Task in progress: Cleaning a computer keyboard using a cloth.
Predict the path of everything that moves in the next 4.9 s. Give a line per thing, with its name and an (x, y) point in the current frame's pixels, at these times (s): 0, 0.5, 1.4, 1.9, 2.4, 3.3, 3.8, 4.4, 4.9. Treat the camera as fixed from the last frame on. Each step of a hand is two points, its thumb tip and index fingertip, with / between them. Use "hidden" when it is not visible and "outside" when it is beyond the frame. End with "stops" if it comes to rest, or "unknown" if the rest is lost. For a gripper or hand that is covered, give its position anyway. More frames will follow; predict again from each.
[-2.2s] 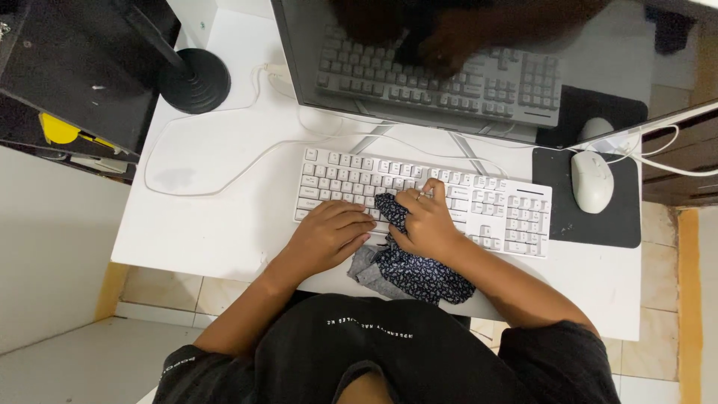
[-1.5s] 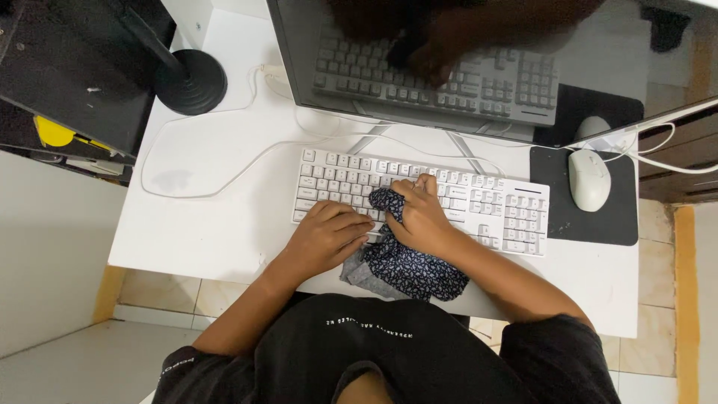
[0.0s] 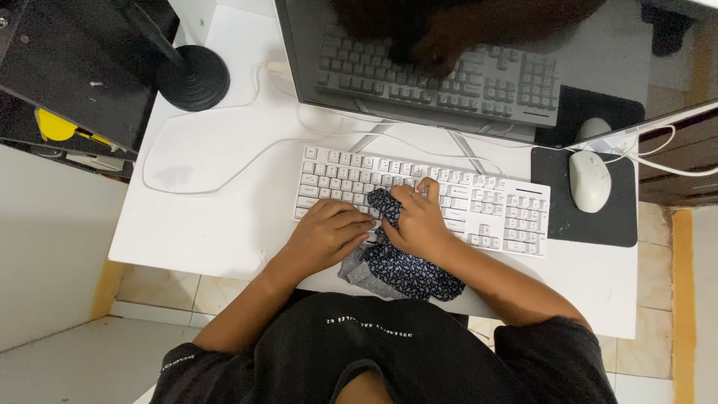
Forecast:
right hand: (386, 221)/(391, 212) (388, 230)/(397, 223) (384, 228)/(384, 214) (386, 228)/(397, 222) (386, 230)/(398, 222) (375, 224)/(380, 217) (377, 226)/(382, 218) (380, 225)/(389, 219) (377, 223)/(374, 209)

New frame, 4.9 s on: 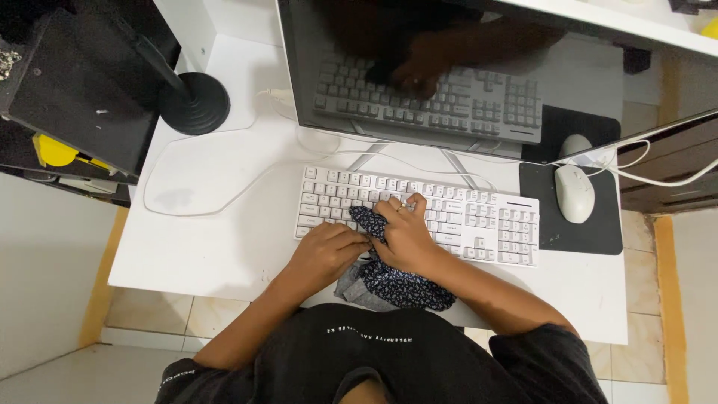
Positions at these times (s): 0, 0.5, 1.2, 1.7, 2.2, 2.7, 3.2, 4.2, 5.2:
left hand: (358, 256)/(368, 247) (359, 256)/(367, 249) (354, 250)/(354, 242) (354, 269)/(358, 241) (353, 258)/(354, 244) (347, 255)/(347, 244) stops
right hand: (372, 238)/(369, 225) (371, 238)/(370, 228) (371, 238)/(387, 238) (365, 236)/(361, 223) (365, 237)/(373, 234) (365, 232)/(365, 226) (362, 236)/(375, 235) (361, 235)/(366, 226) (359, 238)/(370, 232)

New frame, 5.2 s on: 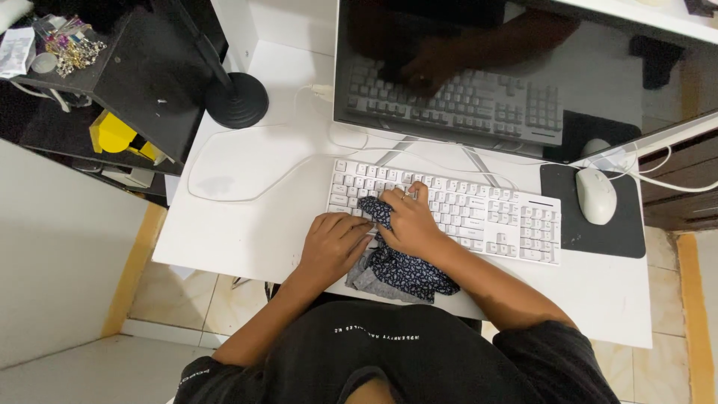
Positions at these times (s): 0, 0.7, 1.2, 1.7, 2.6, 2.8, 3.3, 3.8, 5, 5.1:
right hand: (380, 227)/(390, 222) (382, 226)/(390, 219) (376, 225)/(378, 212) (375, 225)/(376, 211) (369, 227)/(381, 224) (369, 226)/(382, 224) (371, 227)/(375, 218) stops

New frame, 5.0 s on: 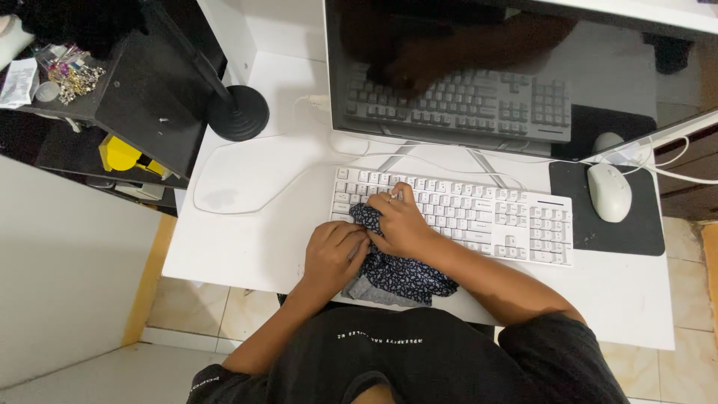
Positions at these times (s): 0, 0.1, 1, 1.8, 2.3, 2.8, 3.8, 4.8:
right hand: (370, 232)/(379, 227) (371, 231)/(379, 225) (369, 226)/(383, 225) (369, 236)/(370, 223) (367, 231)/(367, 222) (365, 229)/(358, 216) stops

